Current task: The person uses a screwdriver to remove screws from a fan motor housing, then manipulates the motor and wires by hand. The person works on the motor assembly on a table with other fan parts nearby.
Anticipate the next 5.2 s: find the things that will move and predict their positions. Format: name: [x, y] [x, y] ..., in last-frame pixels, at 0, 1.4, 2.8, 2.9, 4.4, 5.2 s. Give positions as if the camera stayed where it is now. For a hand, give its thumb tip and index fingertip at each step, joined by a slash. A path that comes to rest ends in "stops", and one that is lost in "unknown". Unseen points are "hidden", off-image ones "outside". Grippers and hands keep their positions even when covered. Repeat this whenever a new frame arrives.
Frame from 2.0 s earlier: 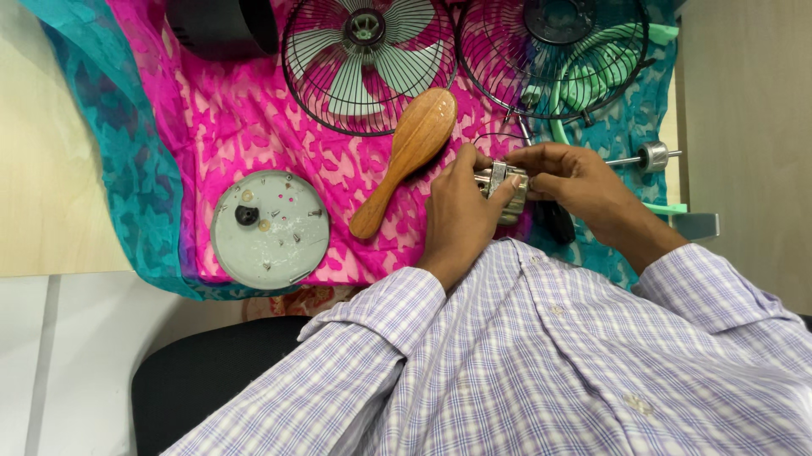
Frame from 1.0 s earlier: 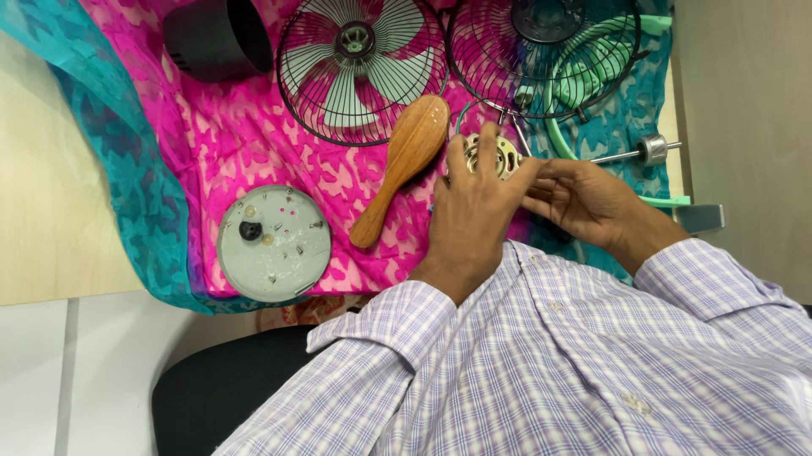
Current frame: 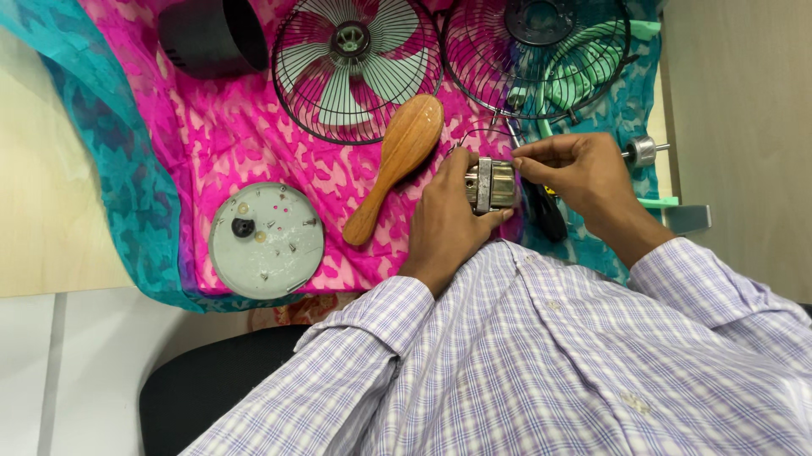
right hand: [521, 167]/[518, 157] [508, 164]/[506, 156] [506, 162]/[509, 159] [509, 162]/[511, 159] [505, 158]/[501, 155] [496, 162]/[498, 159]

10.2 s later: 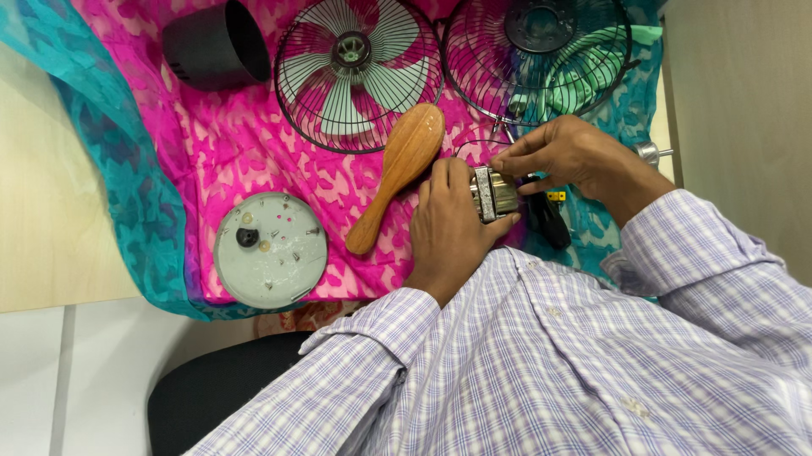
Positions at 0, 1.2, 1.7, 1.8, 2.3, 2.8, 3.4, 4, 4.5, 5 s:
right hand: [501, 168]/[503, 168] [519, 162]/[511, 155] [527, 174]/[509, 156] [519, 182]/[496, 165] [516, 185]/[500, 165] [505, 181]/[501, 162] [510, 155]/[505, 139] [492, 125]/[491, 118] [510, 159]/[503, 145] [516, 170]/[521, 163]

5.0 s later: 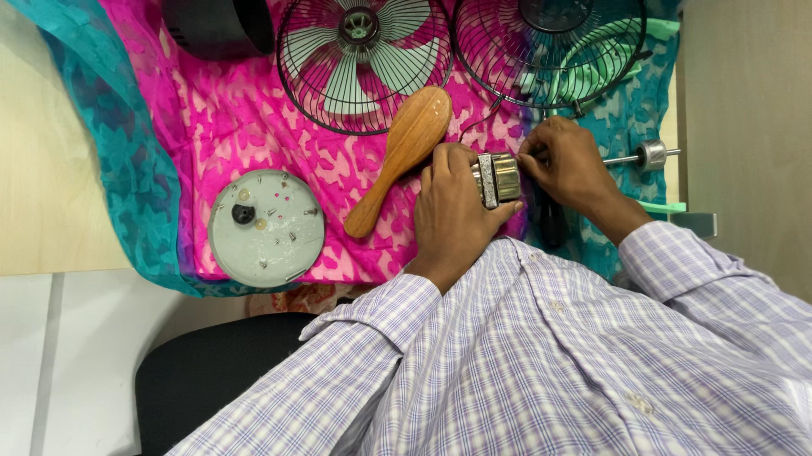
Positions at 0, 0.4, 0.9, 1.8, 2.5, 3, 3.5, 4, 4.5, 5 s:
right hand: [520, 161]/[525, 153] [512, 155]/[518, 153] [507, 158]/[513, 157] [495, 149]/[498, 153] [504, 150]/[498, 156] [504, 158]/[509, 159] [495, 145]/[510, 157] [502, 147]/[511, 160] [505, 151]/[506, 154] [506, 154]/[505, 154]

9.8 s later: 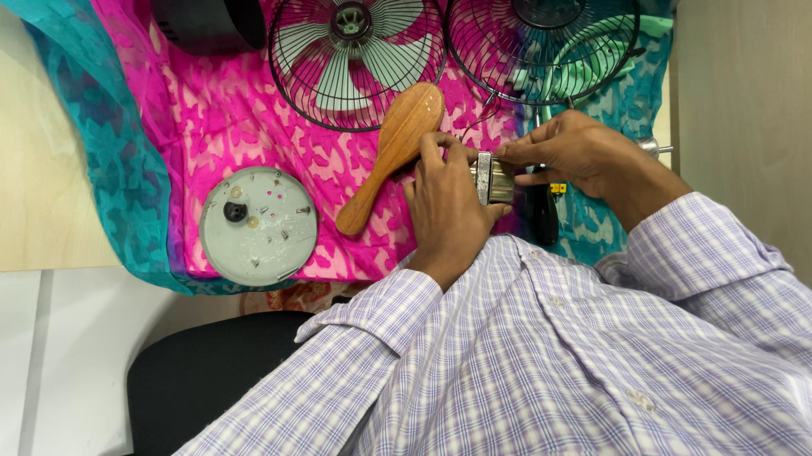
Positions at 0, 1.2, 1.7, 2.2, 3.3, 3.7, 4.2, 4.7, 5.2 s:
metal fan motor housing with wires: [488, 179] [486, 184] [493, 205] [461, 183] [404, 187] [462, 169] [464, 170] [469, 173] [471, 174]
left hand: [506, 208]/[469, 150] [500, 215]/[470, 161] [484, 234]/[490, 177] [479, 213]/[439, 160] [397, 206]/[371, 177] [479, 193]/[443, 146] [482, 199]/[450, 147] [484, 200]/[452, 149] [487, 203]/[457, 151]
right hand: [505, 155]/[507, 162] [511, 147]/[508, 136] [502, 172]/[489, 151] [518, 153]/[510, 137] [537, 137]/[531, 120] [529, 146]/[527, 141] [532, 179]/[535, 169] [495, 154]/[497, 147] [491, 157]/[493, 152]

